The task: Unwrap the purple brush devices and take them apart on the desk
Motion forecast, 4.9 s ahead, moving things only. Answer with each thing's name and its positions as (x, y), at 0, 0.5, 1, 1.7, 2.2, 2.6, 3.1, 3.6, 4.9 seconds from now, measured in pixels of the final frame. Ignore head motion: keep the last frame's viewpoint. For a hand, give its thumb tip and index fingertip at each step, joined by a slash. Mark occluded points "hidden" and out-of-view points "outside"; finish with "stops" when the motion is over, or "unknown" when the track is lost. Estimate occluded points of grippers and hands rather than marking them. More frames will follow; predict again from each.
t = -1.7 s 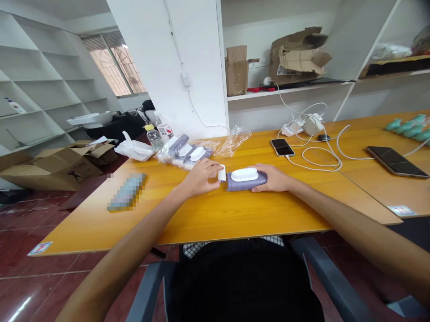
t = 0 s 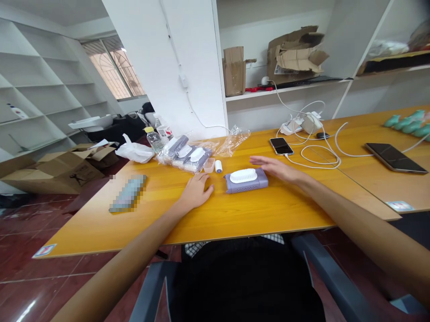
purple brush body with white bristles: (244, 180) (244, 180) (244, 180) (244, 180) (244, 180) (244, 180) (230, 186) (228, 186) (225, 185)
purple end cap: (262, 178) (262, 178) (262, 178) (262, 178) (262, 178) (262, 178) (251, 181) stops
left hand: (212, 186)/(211, 178) (215, 190)/(213, 178) (218, 192)/(215, 179) (219, 191)/(218, 179) (219, 190)/(218, 178) (218, 190)/(219, 179) (228, 204)/(226, 177) (225, 201)/(225, 177) (226, 202)/(223, 174)
right hand: (259, 168)/(248, 158) (261, 174)/(253, 164) (261, 174)/(254, 164) (256, 176)/(248, 168) (258, 173)/(253, 166) (258, 173)/(252, 166) (253, 173)/(244, 169) (251, 191)/(244, 169) (250, 193)/(243, 171)

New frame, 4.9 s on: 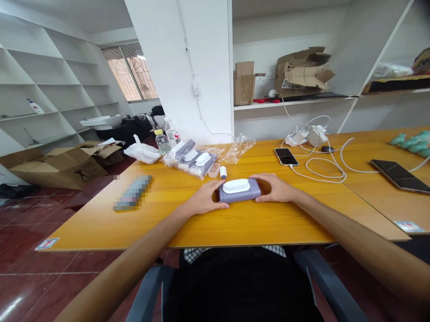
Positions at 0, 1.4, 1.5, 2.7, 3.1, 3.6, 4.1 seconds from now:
left hand: (230, 208)/(228, 180) (230, 208)/(230, 180) (230, 208)/(230, 180) (225, 189)/(220, 187) (227, 189)/(228, 188) (229, 191)/(227, 188) (231, 193)/(228, 190)
right hand: (255, 201)/(248, 178) (255, 183)/(252, 175) (255, 187)/(252, 176) (254, 185)/(255, 183) (254, 183)/(255, 182) (254, 187)/(254, 180) (255, 188)/(255, 185)

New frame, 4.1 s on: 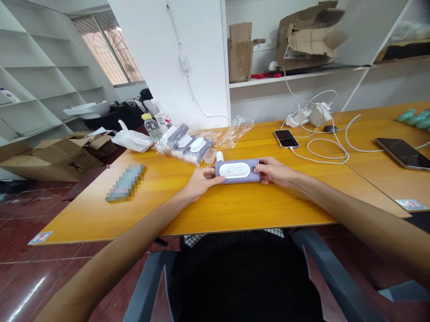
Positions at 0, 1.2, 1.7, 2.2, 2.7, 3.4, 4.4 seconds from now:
purple end cap: (255, 170) (255, 170) (255, 172) (257, 173) (258, 174) (258, 173) (268, 171)
right hand: (252, 173)/(253, 169) (251, 174)/(250, 166) (252, 175)/(252, 170) (254, 178)/(249, 171) (254, 178)/(250, 170) (256, 177)/(250, 171) (266, 174)/(257, 169)

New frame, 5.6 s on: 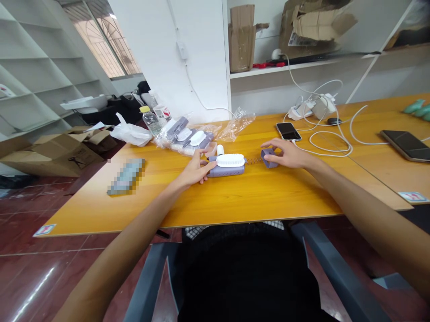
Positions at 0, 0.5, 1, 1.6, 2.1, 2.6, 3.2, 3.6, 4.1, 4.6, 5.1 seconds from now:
purple brush body with white bristles: (228, 165) (231, 165) (226, 163) (228, 163) (229, 167) (234, 168) (234, 168) (234, 168) (230, 159) (233, 155) (233, 155)
purple end cap: (269, 158) (270, 157) (276, 152) (258, 160) (258, 160) (258, 160) (258, 160) (258, 160) (254, 164) (245, 175) (258, 168)
metal coil spring: (254, 161) (254, 163) (262, 161) (255, 177) (256, 178) (256, 178) (256, 178) (256, 178) (249, 183) (229, 182) (239, 174)
flat purple pusher plate: hidden (248, 165) (255, 167) (254, 190) (257, 191) (257, 191) (257, 191) (257, 191) (248, 196) (213, 194) (225, 182)
left hand: (217, 163)/(210, 156) (224, 179)/(223, 159) (222, 178)/(219, 157) (219, 169)/(220, 158) (214, 176)/(219, 164) (216, 174)/(216, 163) (217, 174)/(218, 162) (216, 165)/(220, 157) (212, 164)/(217, 158) (224, 181)/(226, 181) (226, 189)/(231, 177)
right hand: (264, 158)/(259, 149) (261, 167)/(257, 163) (270, 160)/(266, 158) (260, 168)/(252, 157) (267, 156)/(260, 146) (265, 157)/(260, 147) (266, 157)/(261, 148) (265, 157)/(259, 149) (266, 164)/(247, 152) (253, 188)/(239, 169) (257, 179)/(247, 164)

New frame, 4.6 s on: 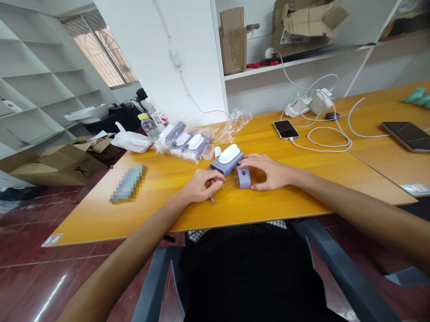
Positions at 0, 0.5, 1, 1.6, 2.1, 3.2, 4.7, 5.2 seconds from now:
purple end cap: (244, 176) (256, 168) (258, 166) (265, 155) (260, 148) (251, 143) stops
metal coil spring: (228, 183) (238, 175) (237, 176) (239, 177) (239, 176) (237, 175) (235, 176) (233, 173)
flat purple pusher plate: (212, 197) (224, 184) (218, 184) (216, 182) (218, 181) (221, 181) (221, 180) (216, 175)
left hand: (222, 183)/(225, 183) (225, 191)/(230, 179) (221, 187)/(231, 181) (223, 187)/(226, 184) (224, 187)/(227, 183) (225, 189)/(227, 179) (227, 190)/(230, 172) (224, 185)/(224, 174)
right hand: (252, 188)/(237, 170) (255, 179)/(245, 164) (253, 178)/(245, 166) (258, 167)/(260, 152) (255, 157)/(254, 141) (245, 182)/(241, 175) (243, 180)/(241, 179) (245, 177)/(243, 176)

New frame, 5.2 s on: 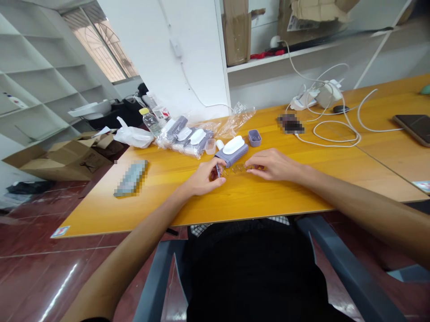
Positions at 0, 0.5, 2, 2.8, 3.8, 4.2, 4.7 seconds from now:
metal coil spring: (236, 168) (237, 172) (233, 163) (234, 149) (232, 143) (227, 143) hidden
flat purple pusher plate: (218, 170) (223, 173) (219, 170) (213, 163) (210, 162) (212, 163) (206, 159)
left hand: (226, 180)/(226, 169) (231, 184)/(231, 170) (226, 179)/(225, 163) (221, 169)/(217, 153) (221, 169)/(215, 151) (222, 172)/(216, 146) (211, 165)/(205, 136)
right hand: (248, 172)/(246, 172) (245, 175)/(243, 173) (238, 166)/(239, 164) (245, 149)/(243, 141) (239, 147)/(239, 143) (230, 144)/(227, 142) (210, 168)/(202, 163)

